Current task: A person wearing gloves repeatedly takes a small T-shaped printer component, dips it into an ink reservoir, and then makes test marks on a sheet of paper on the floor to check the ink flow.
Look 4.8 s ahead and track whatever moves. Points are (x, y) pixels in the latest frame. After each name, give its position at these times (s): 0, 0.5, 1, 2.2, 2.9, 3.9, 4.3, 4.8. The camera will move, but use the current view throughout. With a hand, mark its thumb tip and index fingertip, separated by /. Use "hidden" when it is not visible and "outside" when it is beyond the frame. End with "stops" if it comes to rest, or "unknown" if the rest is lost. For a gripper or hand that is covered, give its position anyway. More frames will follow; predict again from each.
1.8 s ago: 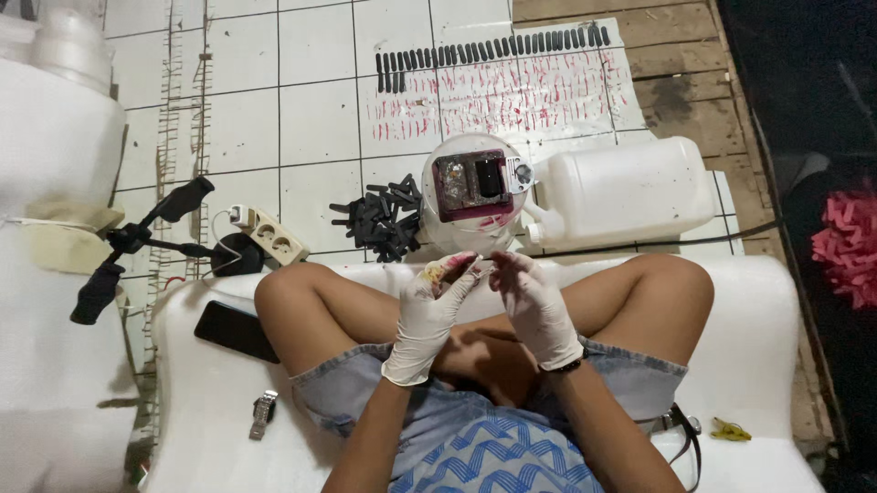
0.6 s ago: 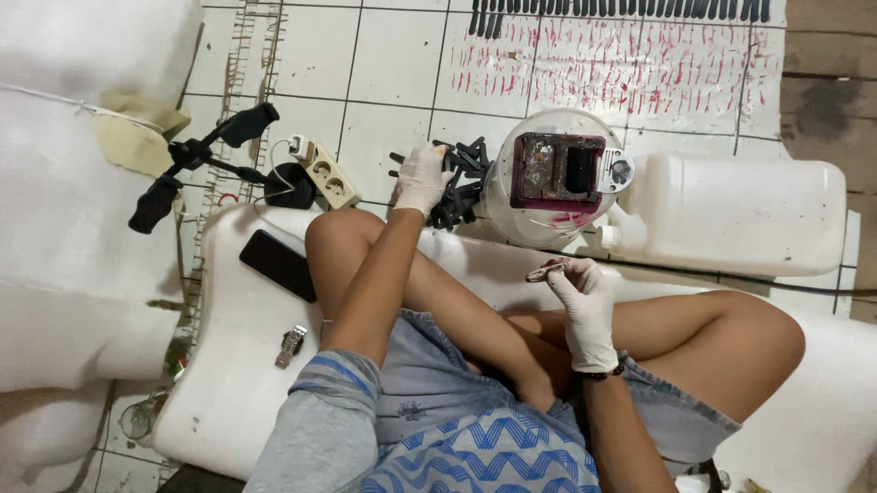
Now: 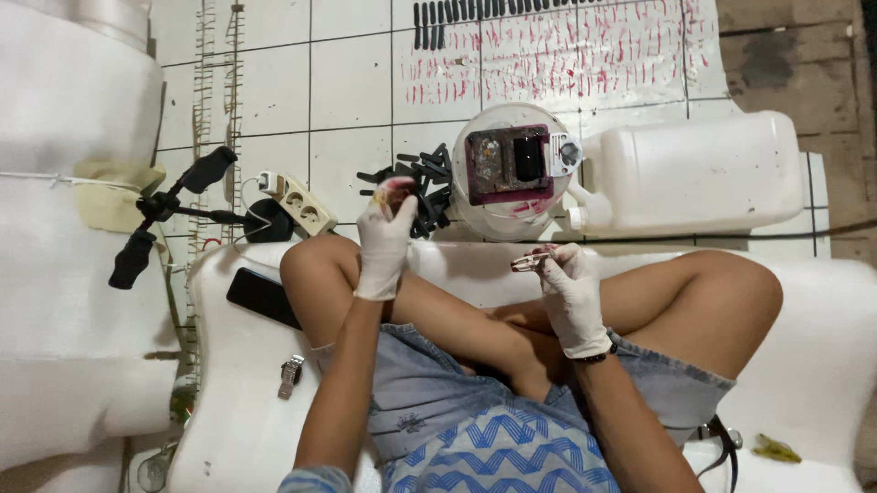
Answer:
small metal clip: (528, 262) (526, 267) (523, 266) (511, 275) (528, 155) (537, 155) (542, 160) (542, 161)
small black oblong piece: (396, 196) (505, 271) (506, 270) (497, 269) (516, 159) (524, 160) (532, 161) hidden
left hand: (415, 203)/(412, 182) (507, 277)/(503, 251) (507, 275)/(507, 249) (506, 277)/(499, 256) (417, 182)/(421, 175) stops
right hand: (542, 258)/(550, 258) (541, 257)/(547, 261) (530, 258)/(540, 263) (514, 283)/(516, 266) (537, 163)/(527, 142) (540, 156)/(537, 148) (548, 164)/(556, 149) (559, 158)/(563, 140)

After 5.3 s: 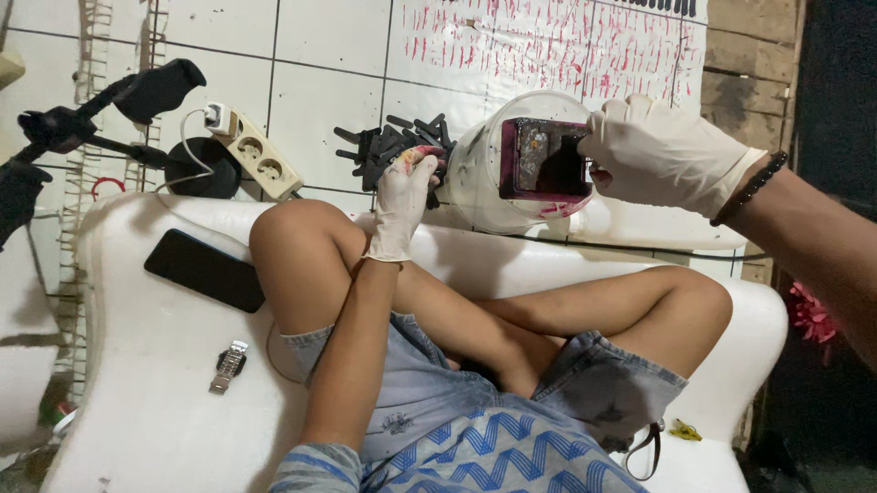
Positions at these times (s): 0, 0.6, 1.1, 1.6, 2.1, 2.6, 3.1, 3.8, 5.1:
small metal clip: (610, 174) (630, 186) (553, 278) (549, 295) (570, 319) (556, 319) (555, 320) (600, 158) (606, 165)
small black oblong piece: hidden (615, 177) (554, 262) (541, 279) (548, 316) (539, 318) (536, 318) (582, 159) (589, 164)
left hand: (430, 159)/(442, 154) (462, 183)/(465, 172) (552, 278)/(538, 263) (545, 281)/(533, 271) (544, 312)/(539, 311) (536, 320)/(532, 314) (526, 313)/(521, 306) (428, 171)/(427, 164) (429, 171)/(433, 175)
right hand: (596, 166)/(607, 147) (640, 195)/(630, 175) (552, 291)/(551, 274) (547, 308)/(555, 296) (581, 332)/(586, 319) (565, 332)/(569, 316) (555, 328)/(558, 309) (598, 165)/(611, 143) (621, 173)/(632, 152)

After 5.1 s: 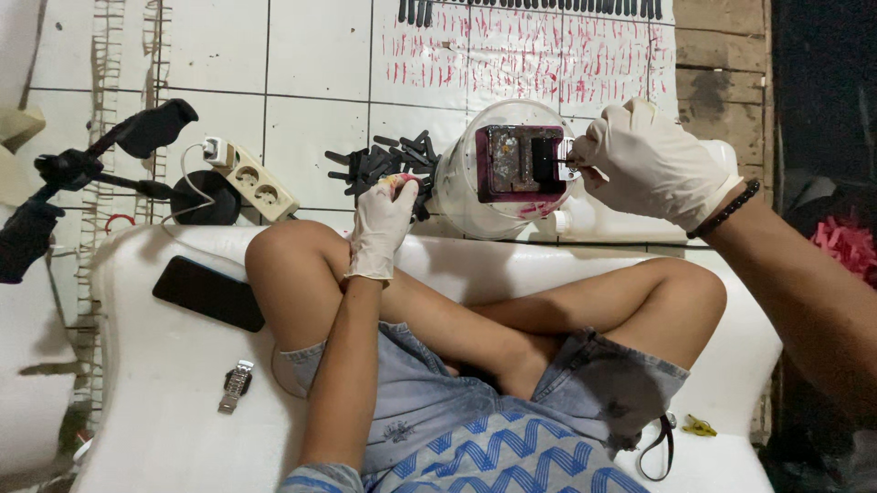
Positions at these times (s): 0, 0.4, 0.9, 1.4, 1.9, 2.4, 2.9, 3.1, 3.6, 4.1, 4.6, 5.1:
small metal clip: (573, 163) (569, 162) (596, 214) (551, 288) (545, 270) (499, 21) (448, 4) (445, 3) (441, 8) (439, 11) (443, 6) (598, 53)
small black oblong piece: (556, 163) (556, 163) (577, 219) (524, 280) (521, 261) (484, 27) (439, 12) stops
left hand: (411, 183)/(416, 188) (411, 183)/(416, 187) (479, 230)/(481, 228) (545, 290)/(537, 284) (549, 276)/(533, 258) (374, 96)/(391, 97) (374, 92)/(386, 92) (373, 93)/(386, 91) (372, 92)/(385, 89) (373, 93)/(386, 89) (372, 90)/(386, 88) (375, 99)/(386, 109)
right hand: (587, 169)/(595, 148) (584, 163)/(595, 148) (615, 215)/(589, 203) (557, 296)/(546, 268) (558, 280)/(556, 265) (514, 21)/(517, 25) (457, 4)/(468, 13) (454, 1)/(462, 11) (447, 3)/(453, 17) (448, 6)/(453, 21) outside/(461, 10) (616, 52)/(629, 59)

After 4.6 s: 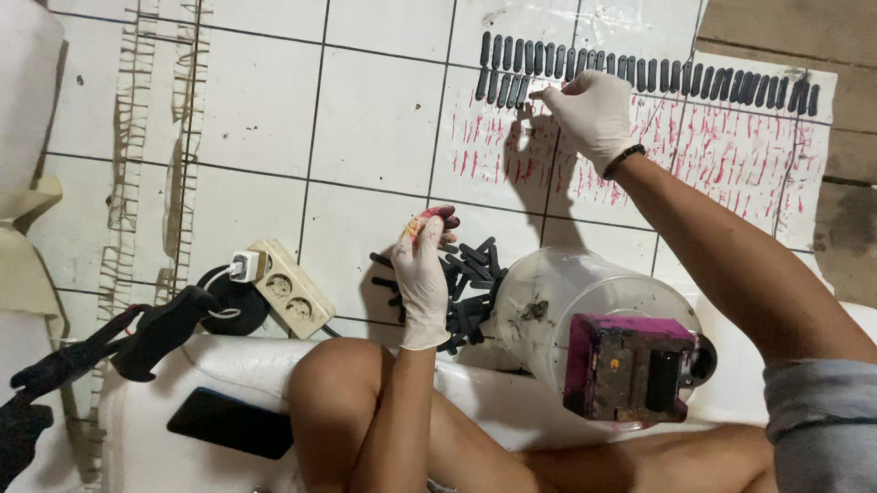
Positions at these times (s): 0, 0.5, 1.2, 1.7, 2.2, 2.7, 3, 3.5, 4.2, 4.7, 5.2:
small metal clip: (532, 99) (754, 237) (660, 411) (671, 412) (681, 432) outside outside outside outside outside outside
small black oblong piece: hidden hidden hidden (460, 261) (476, 306) outside outside outside outside outside outside
left hand: (433, 220)/(449, 212) (434, 227)/(446, 231) (472, 265)/(472, 261) (462, 272)/(453, 260) (460, 308)/(461, 297) outside outside outside outside outside outside
right hand: (548, 92)/(555, 106) (781, 242)/(803, 262) (680, 414)/(684, 412) (689, 417)/(693, 415) (706, 437)/(708, 435) outside outside outside outside outside outside

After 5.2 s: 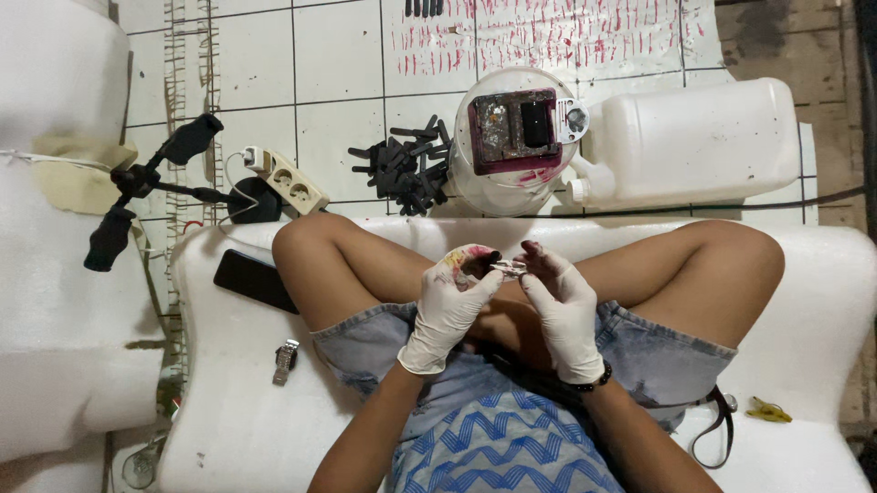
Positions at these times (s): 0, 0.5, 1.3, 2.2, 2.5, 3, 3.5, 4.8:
small metal clip: (510, 267) (573, 143) (551, 117) (555, 120) (556, 121) (561, 115) (566, 108) (562, 270)
small black oblong piece: (491, 262) (555, 143) (535, 119) (540, 123) (541, 123) (544, 119) (547, 115) (509, 266)
left hand: (501, 271)/(490, 251) (431, 162)/(430, 147) (417, 156)/(419, 147) (416, 154)/(419, 148) (414, 154)/(417, 147) (414, 156)/(417, 148) (411, 159)/(417, 152) (505, 268)/(500, 262)
right hand: (519, 275)/(530, 246) (562, 157)/(581, 129) (563, 125)/(560, 105) (568, 130)/(578, 108) (571, 139)/(581, 104) (580, 130)/(581, 98) (584, 108)/(573, 100) (560, 278)/(575, 256)

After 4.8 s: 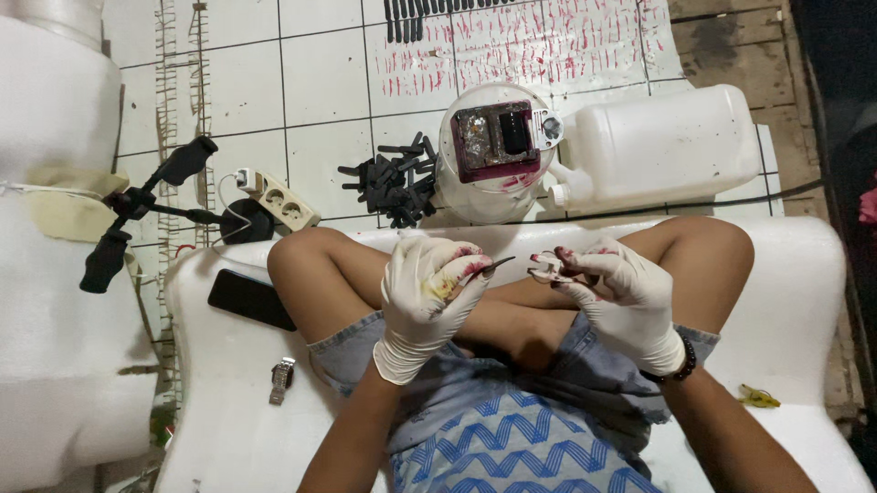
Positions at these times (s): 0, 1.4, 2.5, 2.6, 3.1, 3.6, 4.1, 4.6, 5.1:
small metal clip: (545, 267) (538, 134) (531, 133) (535, 133) (534, 134) (552, 124) (529, 240) (519, 254) (525, 38)
small black oblong piece: (496, 264) (522, 138) (518, 136) (521, 135) (521, 135) (537, 136) (507, 238) (493, 247) (506, 35)
left hand: (492, 267)/(488, 260) (402, 182)/(400, 170) (392, 178)/(392, 168) (391, 178)/(390, 169) (390, 179)/(390, 168) (384, 182)/(388, 175) (514, 251)/(506, 240) (503, 252)/(497, 247) (349, 122)/(362, 120)
right hand: (545, 276)/(557, 253) (532, 144)/(540, 115) (546, 135)/(553, 123) (550, 134)/(556, 122) (543, 147)/(548, 117) (545, 129)/(546, 119) (521, 248)/(515, 225) (528, 262)/(523, 250) (544, 35)/(545, 43)

